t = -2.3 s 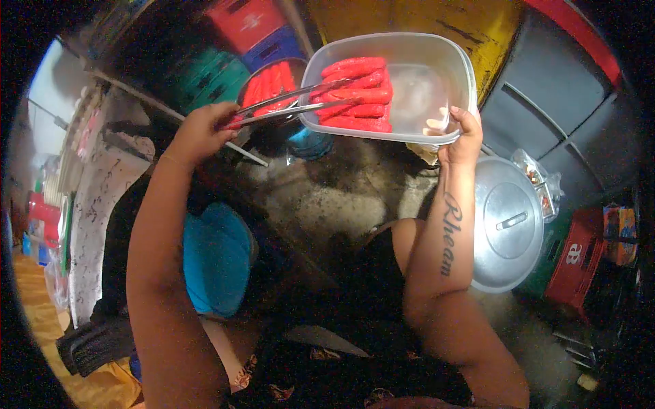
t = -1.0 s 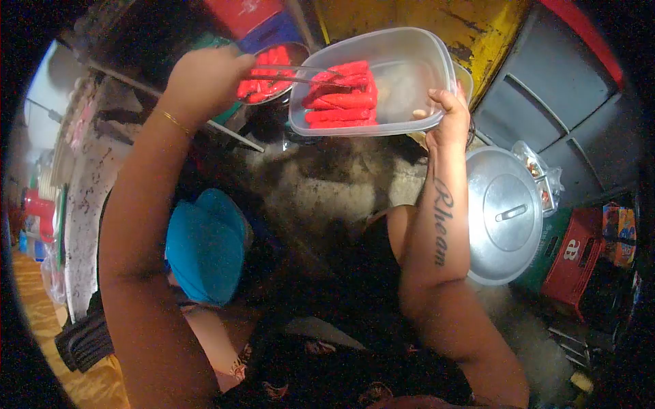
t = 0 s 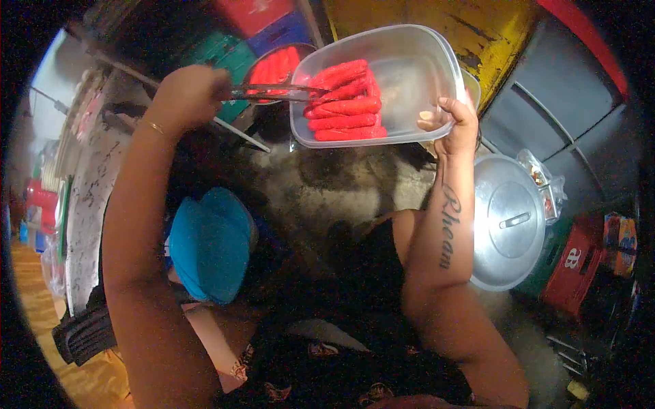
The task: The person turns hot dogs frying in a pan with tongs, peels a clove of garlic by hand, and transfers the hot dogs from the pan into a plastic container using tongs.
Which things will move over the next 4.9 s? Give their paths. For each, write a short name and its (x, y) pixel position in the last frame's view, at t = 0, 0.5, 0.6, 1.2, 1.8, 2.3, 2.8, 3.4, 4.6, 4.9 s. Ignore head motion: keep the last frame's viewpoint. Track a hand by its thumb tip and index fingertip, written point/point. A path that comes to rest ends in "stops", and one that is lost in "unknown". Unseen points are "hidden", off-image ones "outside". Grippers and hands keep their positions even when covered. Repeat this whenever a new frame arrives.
metal tongs with red handle: (268, 93) (258, 78) (259, 68) (246, 107) (263, 92) (288, 149) (308, 147) (293, 141) (285, 140) (266, 141)
clear plastic container of red hot dogs: (377, 87) (386, 89) (387, 87) (363, 98) (376, 80) (393, 81) (386, 80) (387, 86) (375, 86) (382, 85)
red hot dog: (339, 74) (350, 75) (350, 72) (315, 88) (321, 82) (343, 79) (336, 90) (348, 81) (326, 98) (333, 94)
left hand: (216, 99)/(218, 91) (210, 123)/(204, 102) (230, 134)/(217, 117) (285, 138)/(284, 140) (299, 144)/(290, 142) (253, 201)/(247, 175) (276, 194)/(268, 177) (261, 197)/(252, 175) (256, 184)/(246, 169) (224, 192)/(218, 177)
right hand: (444, 101)/(444, 79) (451, 101)/(451, 83) (454, 103)/(453, 88) (465, 90)/(442, 77) (410, 100)/(397, 89) (431, 102)/(439, 83) (422, 100)/(426, 87) (422, 101)/(422, 94) (411, 99)/(414, 88) (415, 99)/(420, 88)

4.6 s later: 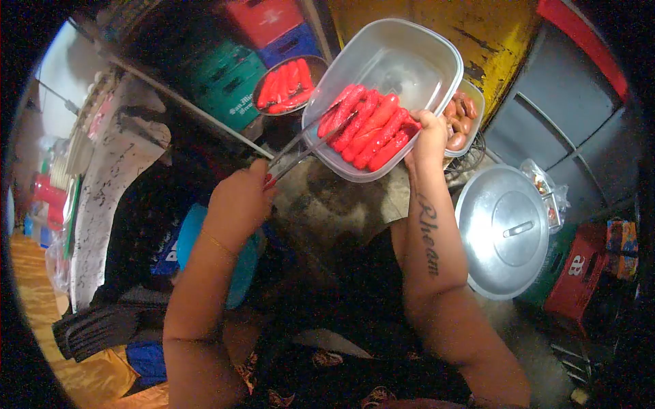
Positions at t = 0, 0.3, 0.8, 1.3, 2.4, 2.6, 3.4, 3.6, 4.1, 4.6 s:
metal tongs with red handle: (297, 149) (279, 150) (280, 122) (291, 113) (294, 114) (291, 113) (286, 105) (253, 100) (284, 90) (284, 93)
clear plastic container of red hot dogs: (383, 99) (389, 98) (399, 82) (399, 82) (399, 87) (401, 88) (401, 89) (410, 88) (428, 88) (426, 86)
red hot dog: (337, 110) (343, 107) (349, 75) (348, 76) (354, 83) (355, 83) (355, 85) (364, 82) (387, 78) (385, 77)
left hand: (268, 191)/(259, 176) (238, 197)/(232, 182) (225, 162)/(224, 151) (261, 158)/(250, 142) (261, 156)/(256, 129) (257, 163)/(250, 140) (253, 156)/(247, 135) (239, 139)/(229, 130) (274, 116)/(268, 114) (305, 90)/(297, 63)
right hand: (417, 112)/(420, 101) (421, 112)/(425, 101) (426, 113)/(426, 96) (419, 112)/(434, 98) (424, 112)/(438, 98) (425, 111)/(439, 97) (429, 113)/(435, 102) (438, 113)/(440, 105) (450, 116)/(455, 105) (450, 111)/(454, 106)

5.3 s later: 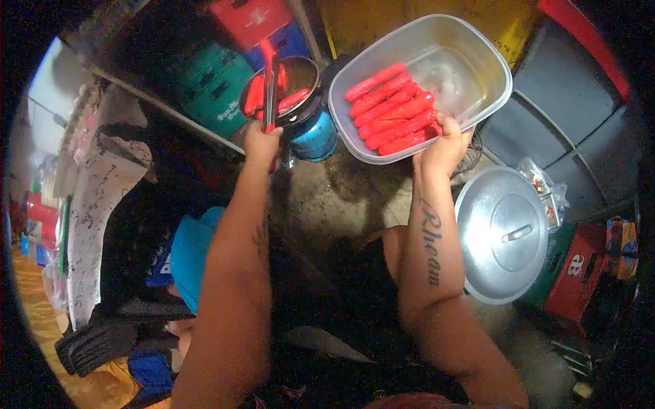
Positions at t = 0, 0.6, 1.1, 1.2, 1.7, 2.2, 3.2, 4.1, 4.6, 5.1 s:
metal tongs with red handle: (270, 104) (256, 111) (273, 115) (284, 128) (289, 132) (291, 137) (270, 95) (276, 98) (264, 96) (254, 105)
clear plastic container of red hot dogs: (420, 88) (410, 91) (404, 93) (402, 92) (401, 91) (409, 89) stops
red hot dog: (376, 81) (367, 88) (359, 95) (357, 96) hidden hidden hidden hidden hidden hidden
red hot dog: (268, 55) (258, 68) (315, 51) (340, 73) (354, 90) (362, 87) (365, 87) stops
red hot dog: hidden hidden hidden hidden hidden hidden (266, 83) (270, 82) (275, 60) (263, 67)
left hand: (280, 127)/(269, 126) (261, 146)/(250, 144) (251, 167)/(240, 145) (258, 174)/(250, 150) (255, 173)/(249, 152) (263, 177)/(255, 162) (265, 119)/(263, 119) (268, 115)/(261, 116) (262, 126)/(251, 125) (255, 134)/(244, 134)
right hand: (440, 117)/(465, 101) (433, 112)/(453, 101) (426, 113)/(444, 98) (424, 113)/(443, 97) (427, 115)/(446, 93) (433, 115)/(453, 98) (430, 111)/(449, 97) (432, 110)/(455, 98) (434, 110)/(457, 99) (429, 110)/(452, 102)

